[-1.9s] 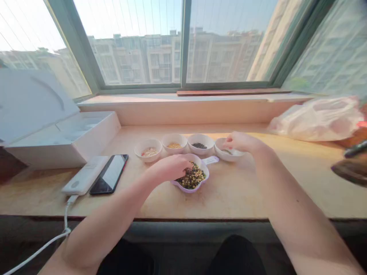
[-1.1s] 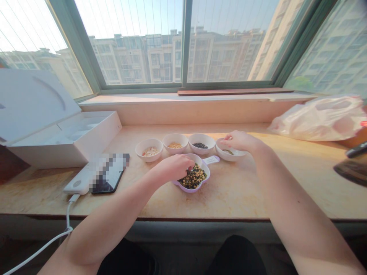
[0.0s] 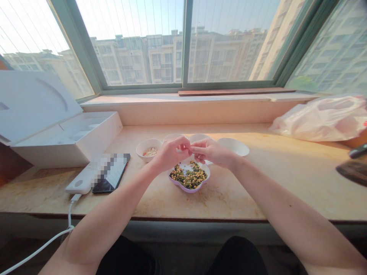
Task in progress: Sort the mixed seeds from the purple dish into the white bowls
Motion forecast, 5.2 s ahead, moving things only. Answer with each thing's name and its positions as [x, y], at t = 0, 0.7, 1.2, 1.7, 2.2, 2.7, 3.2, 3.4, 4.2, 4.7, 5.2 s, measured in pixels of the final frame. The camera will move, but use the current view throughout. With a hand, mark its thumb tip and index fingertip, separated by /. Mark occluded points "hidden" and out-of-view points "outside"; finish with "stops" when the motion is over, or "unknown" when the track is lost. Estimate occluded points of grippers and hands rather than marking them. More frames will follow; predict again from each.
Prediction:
small green seed: [190, 150] [213, 134] [224, 142] hidden hidden hidden hidden hidden hidden hidden hidden
small green seed: hidden hidden hidden [189, 152] [190, 151] [198, 142] [225, 141] [223, 146] hidden hidden hidden
left hand: [188, 151]/[188, 152] [181, 163]/[186, 168] [184, 165]/[185, 170] [182, 157]/[188, 159] [188, 151]/[190, 153] [184, 153]/[192, 153] [181, 167]/[183, 175] [182, 168]/[182, 175] [184, 154]/[190, 156] [187, 150]/[189, 153] [188, 152]/[190, 153]
right hand: [187, 151]/[189, 157] [213, 134]/[217, 139] [222, 144]/[227, 145] [207, 138]/[208, 142] [187, 153]/[189, 157] [197, 142]/[200, 149] [224, 144]/[226, 146] [225, 148]/[229, 149] [206, 141]/[207, 144] [190, 149]/[193, 157] [192, 149]/[194, 153]

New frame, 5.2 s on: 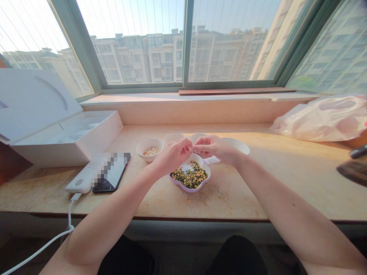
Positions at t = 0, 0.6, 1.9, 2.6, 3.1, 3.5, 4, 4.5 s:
small green seed: [193, 148] [225, 139] hidden hidden hidden hidden hidden hidden
small green seed: hidden hidden [194, 154] [212, 138] [223, 143] hidden hidden hidden
small green seed: hidden hidden hidden hidden hidden [193, 161] [191, 148] [192, 149]
left hand: [188, 152]/[191, 153] [189, 174]/[195, 178] [188, 156]/[200, 153] [187, 164]/[190, 168] [188, 167]/[190, 173] [187, 165]/[191, 168] [186, 149]/[189, 150] [191, 149]/[190, 149]
right hand: [192, 149]/[195, 152] [225, 142]/[225, 143] [194, 157]/[198, 162] [212, 138]/[211, 140] [223, 146]/[231, 151] [217, 140]/[220, 144] [191, 151]/[193, 157] [189, 151]/[194, 155]

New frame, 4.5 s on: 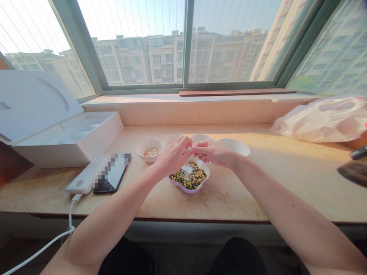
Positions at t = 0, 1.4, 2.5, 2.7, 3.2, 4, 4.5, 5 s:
small green seed: hidden [190, 148] [207, 140] [219, 137] [225, 145] hidden hidden hidden
small green seed: hidden hidden hidden hidden hidden [191, 148] [195, 148] [220, 137]
left hand: [192, 150]/[190, 150] [189, 148]/[188, 154] [182, 162]/[183, 169] [181, 166]/[182, 174] [183, 167]/[182, 173] [189, 147]/[188, 152] [182, 155]/[183, 161] [181, 167]/[182, 175]
right hand: [190, 151]/[194, 156] [202, 140]/[205, 146] [207, 141]/[205, 144] [221, 138]/[219, 141] [225, 147]/[231, 151] [188, 151]/[192, 158] [193, 149]/[196, 150] [221, 138]/[222, 140]

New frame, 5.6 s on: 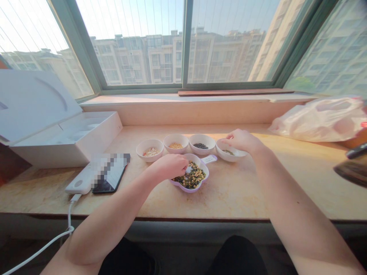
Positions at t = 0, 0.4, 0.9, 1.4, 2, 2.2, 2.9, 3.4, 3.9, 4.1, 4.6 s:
small green seed: hidden [191, 163] [190, 151] [195, 146] [222, 144] [226, 148] hidden hidden hidden hidden hidden
small black bean: hidden hidden hidden hidden hidden hidden [190, 157] [190, 150] [201, 143] stops
left hand: [182, 168]/[181, 174] [187, 163]/[186, 169] [186, 152]/[189, 154] [185, 156]/[186, 159] [189, 180]/[190, 177] [189, 177]/[187, 180] [190, 157]/[188, 160] [191, 152]/[188, 154] [185, 173]/[187, 177] [185, 174]/[185, 179] [186, 171]/[189, 176]
right hand: [222, 143]/[225, 144] [212, 136]/[214, 141] [189, 154]/[192, 159] [194, 147]/[195, 149] [224, 147]/[227, 151] [229, 152]/[231, 154] [209, 139]/[209, 141] [187, 153]/[190, 159] [201, 143]/[199, 146] stops

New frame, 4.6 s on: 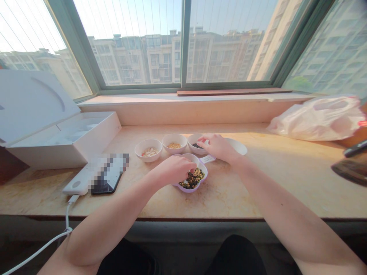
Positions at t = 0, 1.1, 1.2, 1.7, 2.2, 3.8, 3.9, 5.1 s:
small green seed: hidden [189, 149] [190, 149] [204, 146] [224, 146] hidden hidden hidden
left hand: [185, 171]/[188, 176] [188, 151]/[190, 151] [186, 150]/[188, 148] [183, 178]/[181, 178] [179, 169]/[183, 176] [174, 143]/[176, 145] [175, 143]/[177, 144] [187, 150]/[190, 152]
right hand: [198, 143]/[197, 144] [188, 152]/[192, 157] [189, 150]/[192, 155] [202, 137]/[205, 146] [226, 150]/[231, 151] unknown

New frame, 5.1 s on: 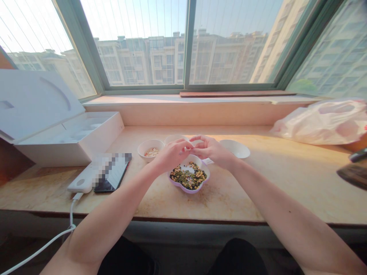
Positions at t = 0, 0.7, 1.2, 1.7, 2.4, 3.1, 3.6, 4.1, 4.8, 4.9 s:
small yellow seed: [191, 150] [179, 141] [177, 144] hidden hidden hidden hidden hidden hidden hidden
small green seed: hidden hidden hidden [186, 161] [213, 140] [231, 145] hidden hidden hidden hidden
small green seed: hidden hidden hidden hidden hidden hidden [191, 151] [190, 150] [210, 135] [215, 136]
left hand: [189, 151]/[192, 153] [178, 143]/[179, 146] [176, 143]/[175, 145] [176, 142]/[176, 142] [191, 185]/[190, 178] [192, 176]/[187, 179] [194, 150]/[188, 159] [195, 148]/[192, 154] [184, 169]/[191, 171] [183, 172]/[191, 175]
right hand: [188, 154]/[188, 144] [187, 166]/[184, 167] [187, 175]/[188, 178] [183, 163]/[189, 167] [213, 141]/[218, 147] [229, 146]/[236, 151] [218, 136]/[221, 143] [187, 154]/[187, 150] [209, 136]/[210, 139] [214, 135]/[215, 139]

